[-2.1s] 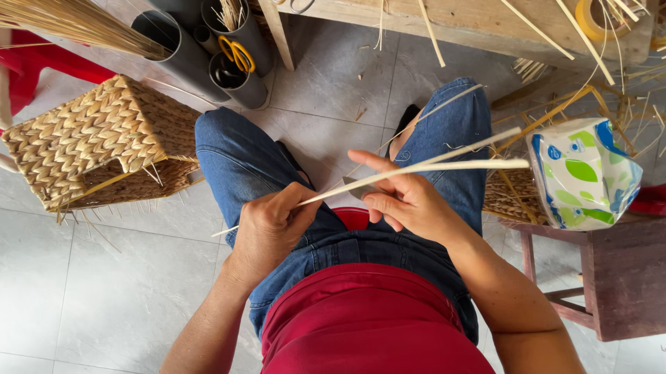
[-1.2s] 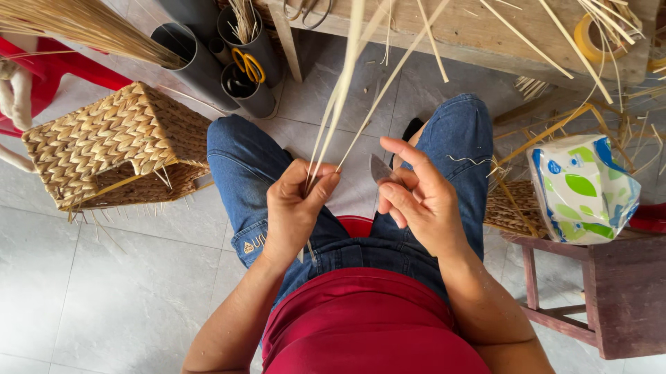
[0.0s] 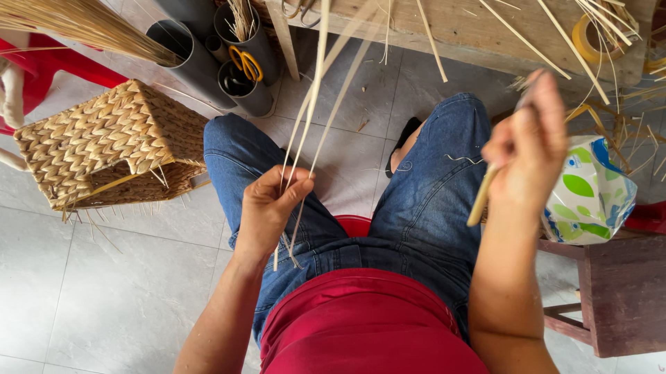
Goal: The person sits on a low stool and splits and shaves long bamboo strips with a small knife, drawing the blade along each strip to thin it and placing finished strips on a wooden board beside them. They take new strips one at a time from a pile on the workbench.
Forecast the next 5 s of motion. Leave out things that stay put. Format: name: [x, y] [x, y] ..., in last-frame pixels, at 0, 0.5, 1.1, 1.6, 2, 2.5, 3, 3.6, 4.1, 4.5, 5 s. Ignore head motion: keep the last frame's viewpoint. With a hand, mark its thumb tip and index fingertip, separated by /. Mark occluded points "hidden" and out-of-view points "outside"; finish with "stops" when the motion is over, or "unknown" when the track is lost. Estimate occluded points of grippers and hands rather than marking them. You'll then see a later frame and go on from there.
small knife with wooden handle: [493, 171] [385, 221] [435, 192] [407, 202] [377, 185] [411, 191] [426, 214] [430, 182] [394, 201] [390, 200] [388, 193]
thin bamboo strip: [328, 130] [308, 129] [334, 143] [365, 159] [367, 170] [357, 183] [346, 180] [342, 194] [352, 194] [363, 174] [341, 184]
thin bamboo strip: [296, 130] [306, 114] [245, 222] [360, 158] [355, 154] [345, 156] [339, 157] [324, 163] [335, 167] [352, 179] [335, 174]
wider bamboo strip: [309, 119] [320, 108] [240, 228] [365, 153] [349, 139] [327, 154] [321, 152] [309, 164] [324, 169] [352, 177] [318, 159]
left hand: [310, 181]/[310, 177] [342, 156]/[342, 155] [142, 190]/[183, 174] [320, 177]/[326, 163] [340, 186]/[349, 198] [323, 206]/[329, 220] [318, 201]/[326, 214] [305, 214]/[311, 227] [317, 215]/[322, 230] [323, 202]/[322, 203] [319, 209]/[325, 215]
right hand: [521, 111]/[536, 79] [380, 191]/[365, 161] [438, 155]/[428, 130] [394, 170]/[383, 147] [368, 181]/[365, 161] [401, 157]/[401, 145] [411, 172]/[404, 144] [434, 132]/[430, 132] [381, 184]/[368, 163] [375, 169]/[370, 160] [370, 167]/[365, 153]

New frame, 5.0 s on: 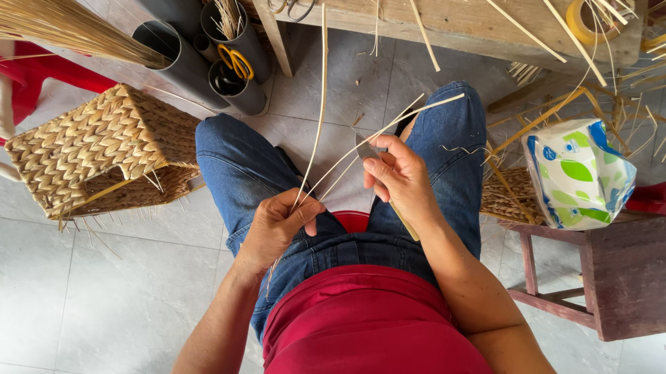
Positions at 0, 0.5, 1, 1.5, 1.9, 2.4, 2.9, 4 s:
small knife with wooden handle: [385, 187] [421, 177] [401, 192] [425, 172] [432, 178] [386, 189] [408, 202] [447, 263]
thin bamboo strip: [338, 180] [342, 182] [340, 182] [339, 183] [325, 174] [344, 180] [310, 160] [259, 117]
thin bamboo strip: [331, 170] [332, 175] [329, 173] [326, 178] [318, 164] [336, 171] [301, 157] [263, 108]
wider bamboo strip: [313, 156] [316, 161] [317, 158] [314, 160] [300, 156] [332, 156] [288, 132] [240, 109]
left hand: [317, 206]/[323, 211] [315, 214]/[319, 220] [318, 206]/[319, 214] [313, 210]/[315, 216] [310, 196]/[316, 200] [335, 196]/[337, 197] [280, 192]/[283, 191] [239, 156]/[244, 158]
right hand: [366, 161]/[361, 147] [409, 136]/[409, 119] [386, 165]/[379, 140] [416, 134]/[416, 109] [431, 133]/[426, 116] [368, 150]/[365, 152] [409, 170]/[388, 151] [492, 216]/[477, 213]

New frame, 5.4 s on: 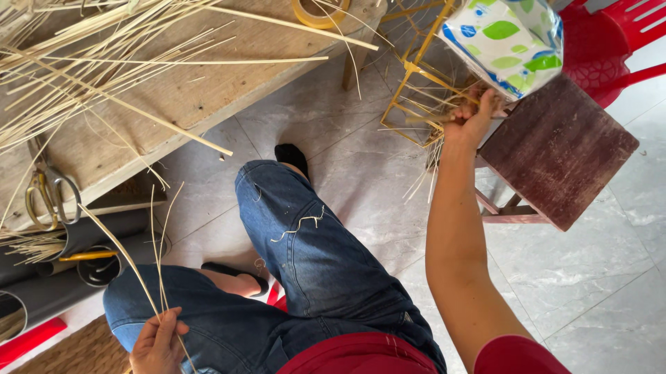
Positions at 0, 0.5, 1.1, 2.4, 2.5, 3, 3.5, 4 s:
small knife with wooden handle: [442, 125] [491, 161] [519, 136] [481, 197] [479, 190] [581, 262] hidden hidden
thin bamboo strip: [161, 260] [166, 257] [187, 264] [161, 243] [165, 243] [180, 248] [170, 265] [157, 322]
thin bamboo strip: [155, 255] [159, 251] [183, 254] [152, 232] [158, 238] [174, 239] [156, 254] [138, 318]
wider bamboo strip: [133, 267] [138, 264] [164, 265] [138, 252] [146, 254] [167, 254] [162, 272] [146, 350]
leaf-patterned tissue pack: [504, 44] [509, 43] [540, 42] outside outside outside outside hidden
dark red wooden stool: [557, 151] [557, 151] [557, 151] [551, 149] [552, 148] [615, 184] [594, 124] [271, 180]
partly woven yellow basket frame: [437, 83] [451, 75] stops
left hand: [168, 306]/[178, 303] [172, 299]/[182, 296] [193, 299]/[202, 294] [172, 270]/[182, 269] [173, 277]/[182, 274] [188, 262]/[196, 258] [178, 276]/[190, 270] [177, 337]/[189, 325]
right hand: [504, 70]/[499, 70] [547, 89]/[541, 100] [568, 60]/[572, 64] [562, 175]/[527, 175] [564, 172]/[528, 179] outside/[650, 217] outside [412, 168]/[381, 120]

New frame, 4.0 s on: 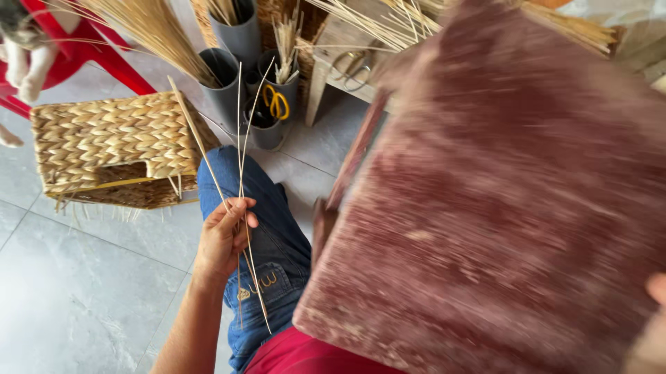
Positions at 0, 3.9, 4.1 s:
dark red wooden stool: [489, 197] [375, 190] [375, 190]
right hand: [624, 273]/[603, 238] [401, 217]/[402, 213] [416, 229]/[415, 222]

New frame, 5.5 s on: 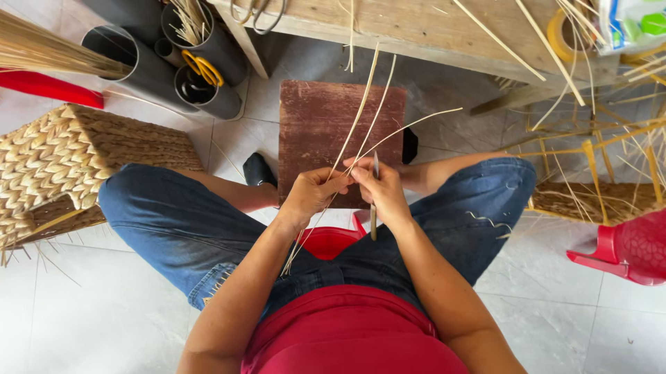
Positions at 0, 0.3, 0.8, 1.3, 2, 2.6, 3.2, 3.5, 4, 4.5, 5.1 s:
small knife with wooden handle: [375, 199] [370, 201] [365, 194] [371, 227] [390, 210] [454, 205] [403, 206] [489, 184] [363, 250] [364, 225] [390, 223]
thin bamboo strip: [356, 159] [314, 155] [275, 142] [329, 149] [357, 189] [334, 179] [362, 186] [325, 178] [294, 131] [273, 147] [330, 177]
wider bamboo strip: [341, 154] [302, 144] [226, 125] [236, 123] [304, 160] [247, 153] [305, 158] [233, 152] [273, 124] [282, 132] [309, 149]
left hand: [346, 181]/[349, 183] [308, 167]/[317, 167] [272, 160]/[282, 153] [310, 182]/[323, 177] [310, 228]/[320, 224] [285, 224]/[297, 220] [306, 226]/[316, 225] [283, 220]/[295, 214] [302, 162]/[310, 150] [306, 164]/[322, 158] [276, 187]/[284, 167]
right hand: [356, 170]/[348, 166] [357, 155]/[353, 157] [352, 138]/[349, 141] [367, 192]/[348, 181] [380, 185]/[379, 165] [459, 172]/[464, 145] [400, 177]/[400, 156] [499, 146]/[505, 128] [346, 228]/[328, 210] [367, 193]/[362, 158] [382, 199]/[375, 166]

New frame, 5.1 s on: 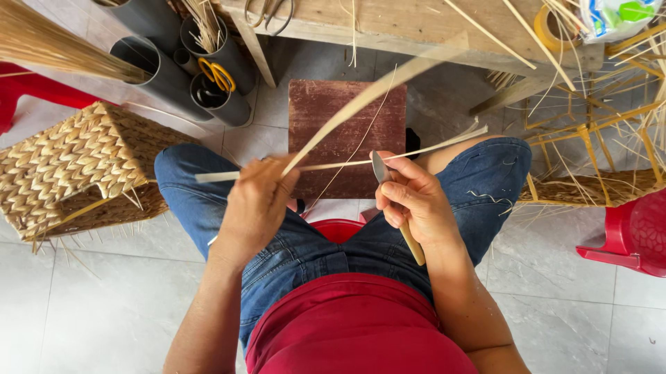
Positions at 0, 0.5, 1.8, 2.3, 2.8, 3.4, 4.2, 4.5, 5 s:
small knife with wooden handle: [396, 210] [356, 193] [394, 200] [470, 170] [427, 174] [403, 188] [472, 176] [532, 181] [468, 161]
thin bamboo strip: [338, 165] [352, 174] [326, 186] [321, 187] [331, 197] [293, 220] [359, 170] [403, 172] [375, 167]
wider bamboo strip: [317, 137] [322, 147] [296, 158] [291, 163] [317, 180] [361, 142] [310, 124] [130, 108] [317, 163]
left hand: [287, 174]/[295, 155] [307, 208]/[316, 220] [275, 224]/[286, 234] [270, 228]/[281, 235] [287, 230]/[299, 230] [364, 181]/[360, 181] [283, 167]/[274, 171] [152, 168]/[152, 177] [278, 209]/[287, 195]
right hand: [388, 186]/[380, 156] [350, 195]/[347, 171] [383, 181]/[396, 136] [482, 130]/[486, 112] [418, 147]/[415, 147] [381, 177]/[384, 178] [471, 153]/[478, 158] [568, 137]/[569, 143] [476, 124]/[478, 127]

